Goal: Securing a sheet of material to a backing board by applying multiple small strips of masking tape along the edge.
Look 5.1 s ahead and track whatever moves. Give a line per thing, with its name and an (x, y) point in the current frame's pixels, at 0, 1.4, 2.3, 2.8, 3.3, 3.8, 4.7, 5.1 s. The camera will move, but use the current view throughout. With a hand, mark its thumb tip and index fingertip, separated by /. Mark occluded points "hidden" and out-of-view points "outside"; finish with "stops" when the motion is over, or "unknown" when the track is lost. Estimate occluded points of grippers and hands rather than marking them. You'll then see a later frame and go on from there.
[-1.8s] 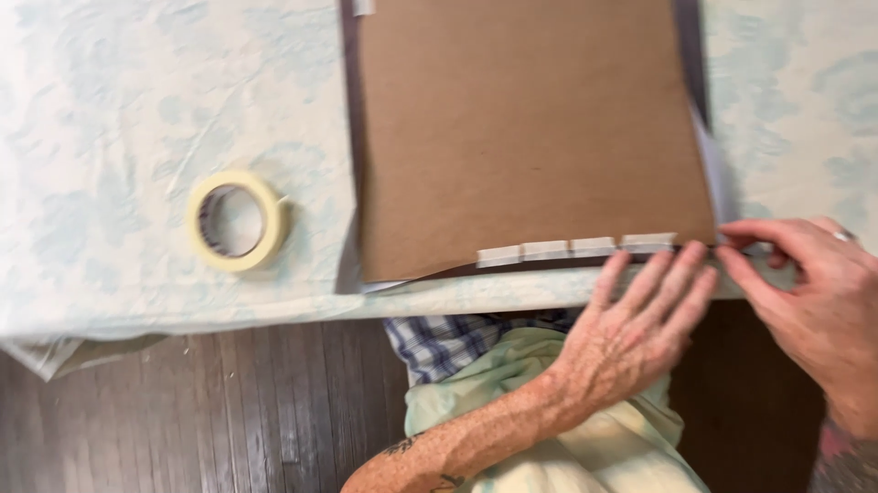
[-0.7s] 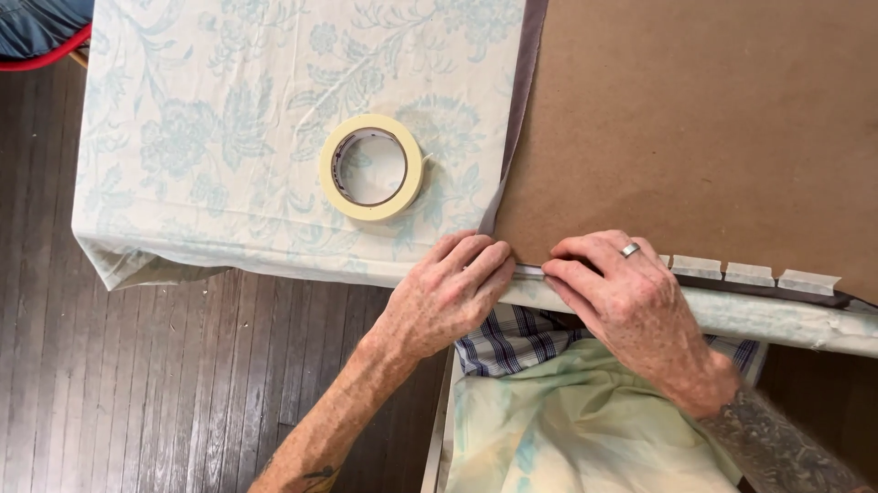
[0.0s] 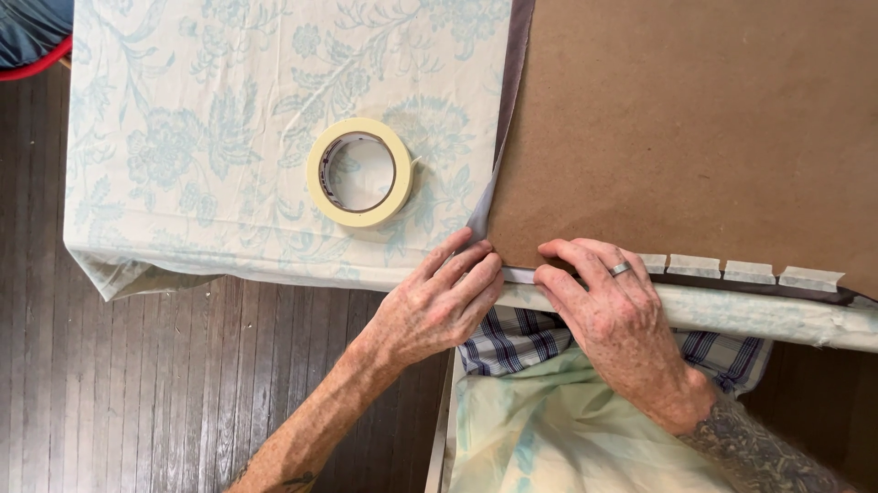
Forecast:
dark purple sheet with white underside: (519, 275) (500, 273) (514, 272) (512, 270) (506, 273) (510, 267) (507, 261) (524, 263)
left hand: (488, 282)/(497, 274) (484, 250)/(462, 268) (500, 282)/(486, 235) (477, 260)/(490, 262) (476, 271)/(488, 265) (486, 265)/(486, 265) stops
right hand: (542, 280)/(542, 276) (509, 342)/(522, 265) (541, 286)/(540, 256) (534, 277)/(529, 263) (529, 263)/(520, 239) (531, 272)/(534, 262) (528, 262)/(553, 250) (573, 277)/(579, 261)

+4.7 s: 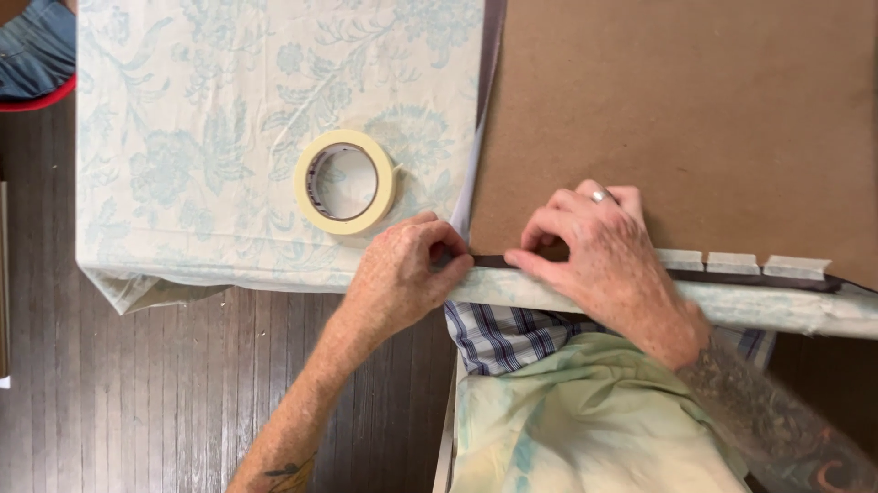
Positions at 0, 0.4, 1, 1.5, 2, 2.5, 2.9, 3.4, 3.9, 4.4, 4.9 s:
roll of masking tape: (344, 182) (344, 182) (344, 182) (344, 182) (332, 187) (356, 199) (365, 197) (329, 180) (342, 187) (344, 198) (344, 198)
dark purple sheet with white underside: (491, 262) (507, 263) (508, 261) (503, 268) (503, 268) (503, 268) (503, 268) (503, 268) (503, 268) (551, 267) (543, 265)
small strip of masking tape: hidden hidden hidden hidden hidden (437, 187) (442, 177) (400, 251) (593, 329) (597, 258) (582, 266)
left hand: (466, 261)/(462, 261) (466, 262)/(463, 264) (463, 264)/(460, 262) (433, 257)/(423, 241) (375, 222)/(370, 187) (410, 196)/(412, 186) (415, 186)/(413, 186) (377, 172)/(379, 172) (414, 192)/(382, 155) (534, 266)/(538, 259) (519, 261)/(517, 254)
right hand: (510, 262)/(534, 249) (553, 275)/(560, 259) (551, 262)/(569, 265) (516, 234)/(517, 223) (391, 184)/(366, 161) (467, 186)/(434, 153) (428, 188)/(426, 174) (437, 221)/(427, 243) (603, 343)/(602, 324) (611, 268)/(604, 246) (584, 269)/(572, 248)

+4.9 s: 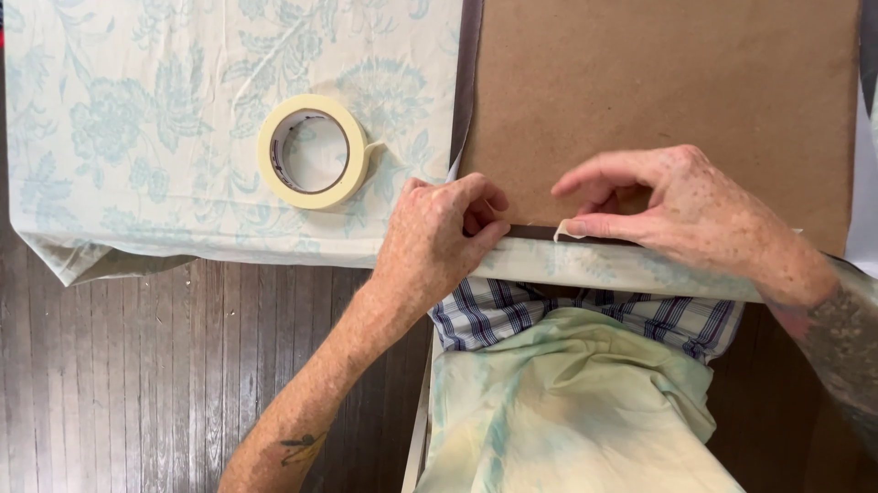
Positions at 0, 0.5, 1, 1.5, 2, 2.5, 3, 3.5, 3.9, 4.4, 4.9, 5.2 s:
dark purple sheet with white underside: (524, 231) (522, 230) (521, 232) (520, 231) (520, 232) (520, 232) (517, 233) (517, 231) (518, 232) (515, 235) (547, 236) (549, 236)
small strip of masking tape: (565, 227) (555, 226) (553, 228) (553, 225) (549, 225) (549, 225) (546, 225) (549, 224) (554, 225) (553, 232) (566, 229) (558, 226)
left hand: (500, 224)/(498, 216) (498, 225)/(503, 204) (497, 225)/(508, 200) (497, 225)/(508, 197) (495, 224)/(509, 196) (496, 224)/(510, 195) (494, 224)/(510, 197) (497, 222)/(509, 195) (498, 224)/(513, 196) (513, 240)/(529, 227) (542, 229)/(548, 231) (541, 227)/(535, 237)
right hand: (567, 230)/(555, 209) (549, 227)/(560, 208) (546, 228)/(562, 215) (547, 227)/(563, 214) (545, 226)/(562, 211) (543, 228)/(560, 213) (541, 231)/(557, 208) (550, 237)/(553, 212) (569, 233)/(555, 208) (570, 237)/(573, 228) (581, 248)/(567, 218) (563, 231)/(578, 235)

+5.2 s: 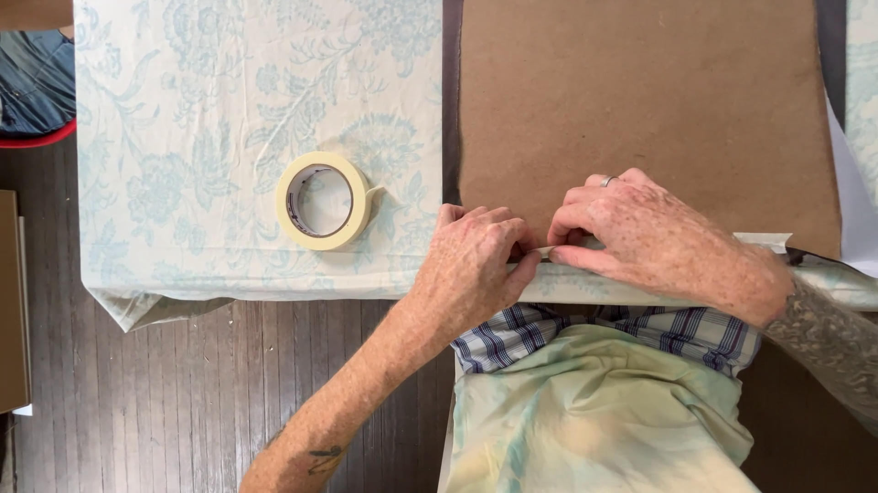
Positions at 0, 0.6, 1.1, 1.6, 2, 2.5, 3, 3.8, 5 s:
dark purple sheet with white underside: (543, 259) (543, 258) (539, 257) (541, 255) (541, 254) (541, 257) (499, 261) stops
left hand: (528, 252)/(525, 262) (529, 250)/(523, 256) (527, 251)/(523, 252) (525, 241)/(518, 244) (533, 235)/(515, 235) (529, 242)/(513, 231) (526, 246)/(509, 229) (541, 248)/(492, 247) (524, 288)/(515, 280)
right hand: (548, 255)/(566, 257) (549, 256)/(572, 254) (554, 256)/(578, 258) (549, 255)/(577, 253) (543, 256)/(572, 257) (541, 258)/(562, 255) (557, 253)/(555, 230) (558, 257)/(562, 260) (550, 239)/(563, 251)

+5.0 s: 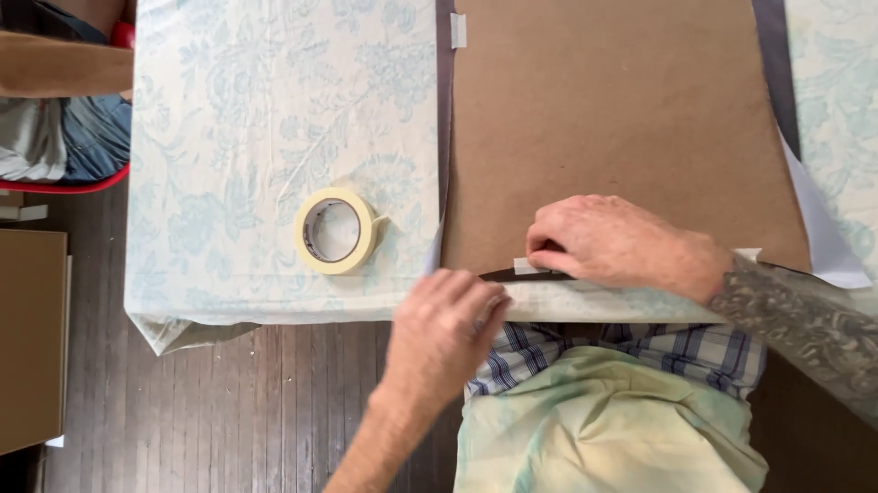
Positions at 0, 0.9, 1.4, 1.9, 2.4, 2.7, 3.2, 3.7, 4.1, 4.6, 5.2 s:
roll of masking tape: (335, 231) (327, 232) (344, 233) (353, 227) (344, 232) (336, 240) (319, 212) (324, 220) stops
small strip of masking tape: hidden hidden (393, 232) (413, 200) (386, 202) (378, 212) (507, 222) (510, 254) (499, 261) (483, 263) (472, 275)
left hand: (504, 302)/(495, 295) (364, 263)/(351, 231) (383, 243)/(382, 207) (397, 213)/(399, 205) (369, 215)/(373, 212) (356, 215)/(364, 212) (367, 206)/(346, 171) (430, 314)/(433, 287) (441, 285)/(430, 275) (435, 277)/(434, 279) (434, 276)/(434, 281)
right hand: (528, 258)/(542, 269) (390, 248)/(366, 211) (410, 222)/(391, 204) (400, 210)/(392, 196) (380, 207)/(378, 202) (368, 214)/(366, 211) (511, 233)/(498, 179) (523, 260)/(511, 248) (508, 261)/(506, 254) (486, 266)/(488, 250) (474, 273)/(477, 269)

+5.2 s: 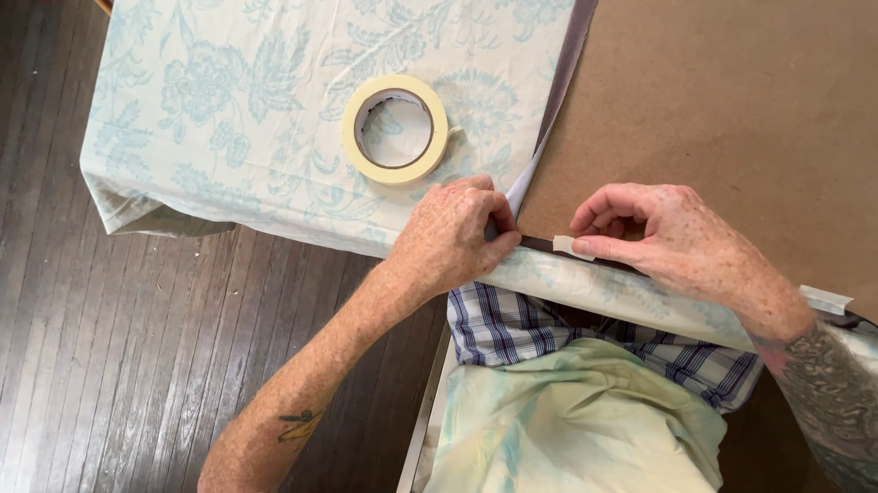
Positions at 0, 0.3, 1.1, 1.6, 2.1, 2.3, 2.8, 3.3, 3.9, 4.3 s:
dark purple sheet with white underside: (536, 244) (540, 243) (540, 242) (539, 243) (565, 250) (548, 244) (551, 244) (553, 246) (585, 256) (582, 256)
left hand: (511, 234)/(505, 239) (511, 235)/(505, 240) (509, 235)/(503, 240) (509, 234)/(502, 238) (526, 255)/(544, 238) (540, 266)/(562, 247) (549, 269)/(559, 245) (556, 269)/(560, 244) (573, 251)/(565, 250) (570, 244)/(545, 250)
right hand: (575, 245)/(574, 241) (577, 243)/(576, 241) (576, 248)/(573, 236) (570, 252)/(570, 232) (563, 251)/(576, 231) (563, 249)/(576, 229) (594, 250)/(579, 222) (583, 258)/(588, 241) (589, 263)/(582, 242) (584, 255)/(591, 252)

